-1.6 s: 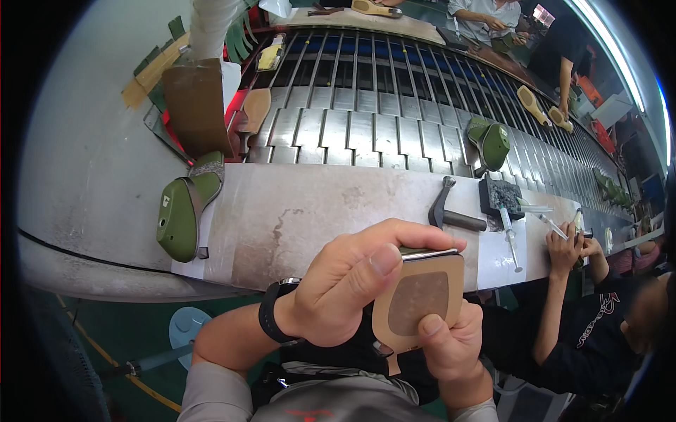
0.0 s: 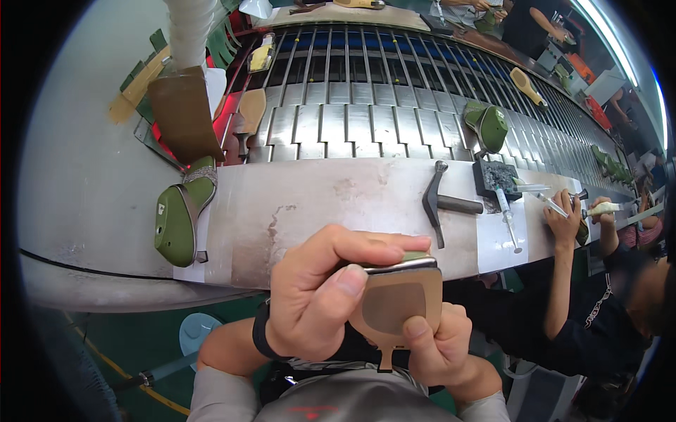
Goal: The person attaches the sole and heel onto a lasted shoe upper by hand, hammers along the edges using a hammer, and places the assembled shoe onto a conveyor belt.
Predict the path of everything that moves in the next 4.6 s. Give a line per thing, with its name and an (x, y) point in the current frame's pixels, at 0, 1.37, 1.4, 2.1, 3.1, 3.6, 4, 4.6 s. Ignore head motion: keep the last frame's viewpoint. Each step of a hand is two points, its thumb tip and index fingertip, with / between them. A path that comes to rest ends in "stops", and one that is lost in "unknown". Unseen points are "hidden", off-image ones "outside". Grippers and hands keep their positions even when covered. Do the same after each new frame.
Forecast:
green lasted shoe with silver straps: (399, 276) (320, 253) (319, 252) (320, 249) (329, 254) (320, 236) (306, 239) (305, 232)
tan sole with silver heel: (397, 308) (297, 281) (296, 278) (291, 276) (319, 277) (335, 271) (323, 264) (322, 249)
left hand: (357, 267)/(386, 252) (295, 232)/(272, 211) (287, 223)/(265, 204) (274, 210)/(253, 193) (254, 158)/(303, 197) (289, 179)/(351, 206) (263, 181)/(345, 209) (327, 159)/(342, 178)
right hand: (404, 316)/(388, 329) (328, 306)/(335, 307) (327, 304)/(335, 305) (320, 297)/(342, 297) (371, 302)/(382, 272) (358, 273)/(347, 239) (349, 260)/(333, 226) (331, 208)/(327, 185)

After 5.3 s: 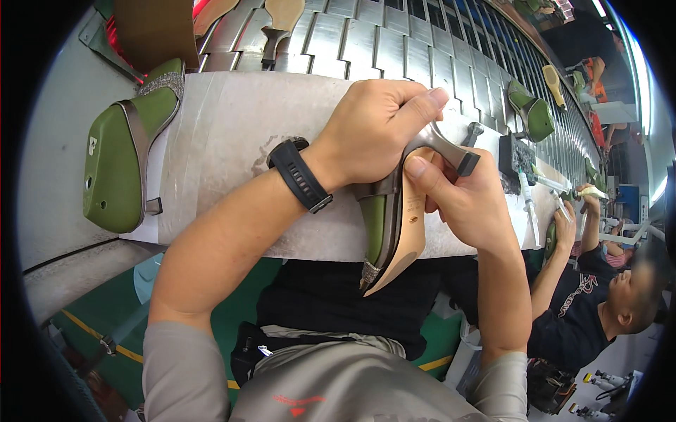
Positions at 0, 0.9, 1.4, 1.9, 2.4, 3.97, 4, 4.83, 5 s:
green lasted shoe with silver straps: (380, 200) (374, 203) (371, 204) (366, 204) (349, 190) (341, 168) (339, 167) (346, 169) (350, 178)
tan sole with silver heel: (410, 211) (405, 212) (399, 213) (397, 208) (357, 211) (346, 208) (345, 207) (375, 194) (379, 204)
black cobbler's hammer: (472, 142) (472, 142) (472, 142) (472, 142) (472, 142) (472, 142) (472, 142) (472, 142) (451, 169)
left hand: (441, 93)/(433, 119) (436, 92)/(423, 113) (430, 89)/(418, 112) (429, 93)/(416, 112) (326, 188)/(323, 116) (320, 207)/(303, 188) (322, 206)/(304, 186) (340, 197)/(335, 133) (350, 211)/(343, 137)
right hand: (406, 161)/(417, 181) (389, 171)/(421, 185) (387, 181)/(413, 203) (386, 220)/(416, 218) (361, 242)/(384, 174) (361, 203)/(370, 199) (359, 202)/(369, 197) (425, 162)/(446, 121) (461, 173)/(461, 147)

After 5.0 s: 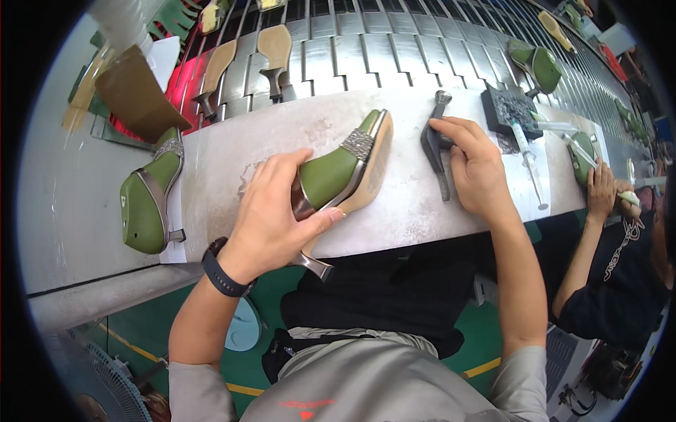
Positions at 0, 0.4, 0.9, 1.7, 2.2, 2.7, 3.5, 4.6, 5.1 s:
green lasted shoe with silver straps: (325, 179) (330, 184) (331, 171) (323, 177) (313, 182) (309, 187) (324, 178) (265, 212) (240, 253)
tan sole with silver heel: (359, 196) (364, 185) (363, 178) (357, 182) (338, 196) (325, 204) (349, 187) (345, 215) (269, 256)
black cobbler's hammer: (437, 143) (450, 188) (435, 162) (425, 171) (385, 245) (348, 266) (403, 179) (483, 315) (368, 343)
left hand: (334, 209)/(309, 145) (354, 206)/(361, 117) (351, 215)/(354, 118) (344, 214)/(349, 120) (327, 198)/(319, 123) (316, 193)/(315, 152) (354, 197)/(336, 133) (354, 228)/(350, 117) (331, 324)/(249, 306)
right hand: (452, 145)/(440, 117) (428, 186)/(422, 161) (400, 168)/(404, 143) (381, 180)/(384, 152) (351, 232)/(358, 200) (324, 258)/(326, 225) (375, 173)/(378, 148) (400, 320)/(408, 240) (334, 346)/(322, 310)

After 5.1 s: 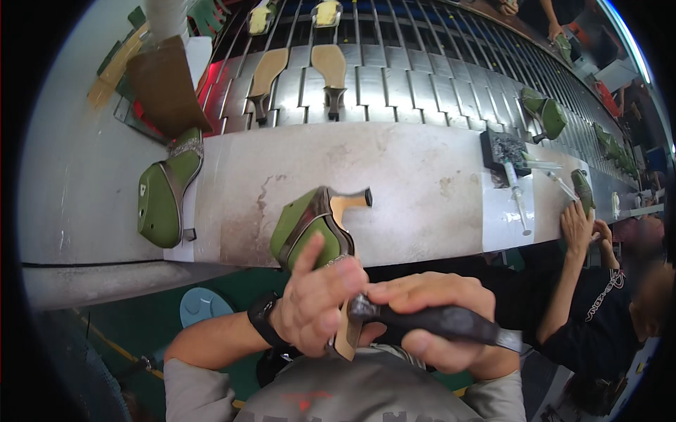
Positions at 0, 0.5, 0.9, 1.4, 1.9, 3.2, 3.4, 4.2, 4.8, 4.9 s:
green lasted shoe with silver straps: (315, 248) (303, 213) (296, 205) (286, 204) (286, 212) (281, 195) (282, 194) stops
tan sole with silver heel: (344, 253) (334, 222) (325, 212) (317, 210) (317, 214) (309, 201) (310, 200) (312, 194) stops
black cobbler's hammer: (438, 321) (409, 271) (405, 264) (401, 310) (399, 345) (401, 296) (408, 286) (399, 203) (387, 176) (391, 180)
left hand: (380, 320)/(345, 291) (336, 263)/(330, 245) (332, 265)/(329, 252) (332, 264)/(328, 249) (332, 259)/(330, 246) (331, 269)/(329, 253) unknown
right hand: (406, 328)/(400, 296) (393, 265)/(382, 249) (385, 264)/(378, 242) (353, 305)/(351, 278) (360, 345)/(363, 319) (356, 290)/(361, 261) (357, 284)/(356, 253) (350, 206)/(346, 196) (337, 181)/(336, 176) (341, 187)/(339, 179)

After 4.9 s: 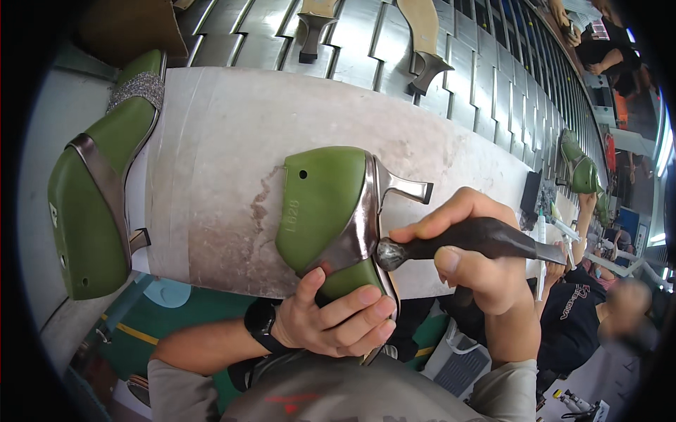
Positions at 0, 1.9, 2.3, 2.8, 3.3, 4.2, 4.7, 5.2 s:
green lasted shoe with silver straps: (336, 234) (532, 94) (518, 88) stops
tan sole with silver heel: (384, 241) (511, 96) (519, 111) hidden hidden hidden hidden hidden
black cobbler's hammer: (475, 238) (454, 235) (454, 235) (454, 235) (456, 239) (568, 379) (557, 405) (528, 373)
green lasted shoe with silver straps: (100, 188) (100, 188) (97, 185) (438, 287) (490, 288) (464, 331) (485, 295) (511, 273)
left hand: (375, 320)/(386, 317) (343, 291)/(348, 261) (92, 211)/(72, 185) (346, 360)/(314, 226) (512, 321)/(576, 281) (500, 343)/(562, 337) (521, 312)/(576, 298) (528, 300)/(587, 262)
right hand: (436, 255)/(426, 230) (526, 102)/(530, 98) (482, 198)/(497, 173) (402, 332)/(522, 200) (468, 245)/(468, 215) (572, 418)/(578, 363) outside/(575, 387) (514, 386)/(560, 357)

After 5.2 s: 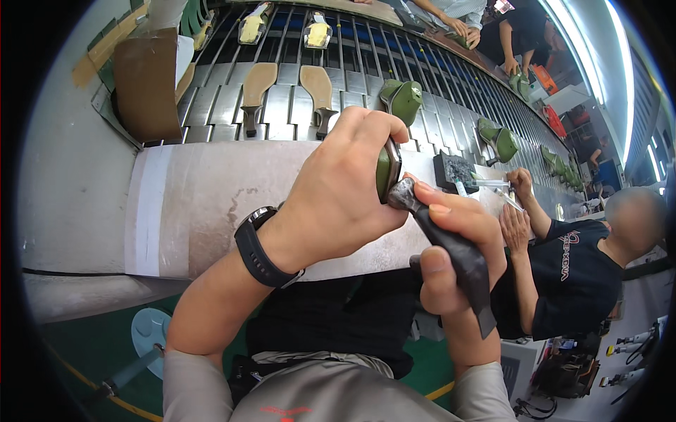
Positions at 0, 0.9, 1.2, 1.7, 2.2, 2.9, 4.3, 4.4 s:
black cobbler's hammer: (452, 251) (406, 218) stops
green lasted shoe with silver straps: (370, 179) (346, 167) (395, 96) (378, 103) stops
tan sole with silver heel: (318, 93) (318, 93) (318, 93) (319, 87) (336, 126) (336, 130) (340, 171) (338, 172)
green lasted upper with yellow underside: (317, 32) (317, 32) (317, 32) (317, 32) (317, 32) (312, 49) (264, 188) (264, 189)
left hand: (403, 195)/(400, 136) (260, 145)/(260, 125) (313, 243)/(317, 222) (331, 259)/(331, 243) (321, 58)/(303, 40) (294, 72)/(274, 43) (239, 237)/(208, 212) (240, 237)/(207, 211)
right hand: (420, 246)/(438, 200) (363, 213)/(372, 170) (390, 100)/(399, 97) (325, 120)/(331, 109) (356, 160)/(344, 151) (335, 175)/(328, 152) (348, 184)/(363, 214) (348, 185)/(363, 214)

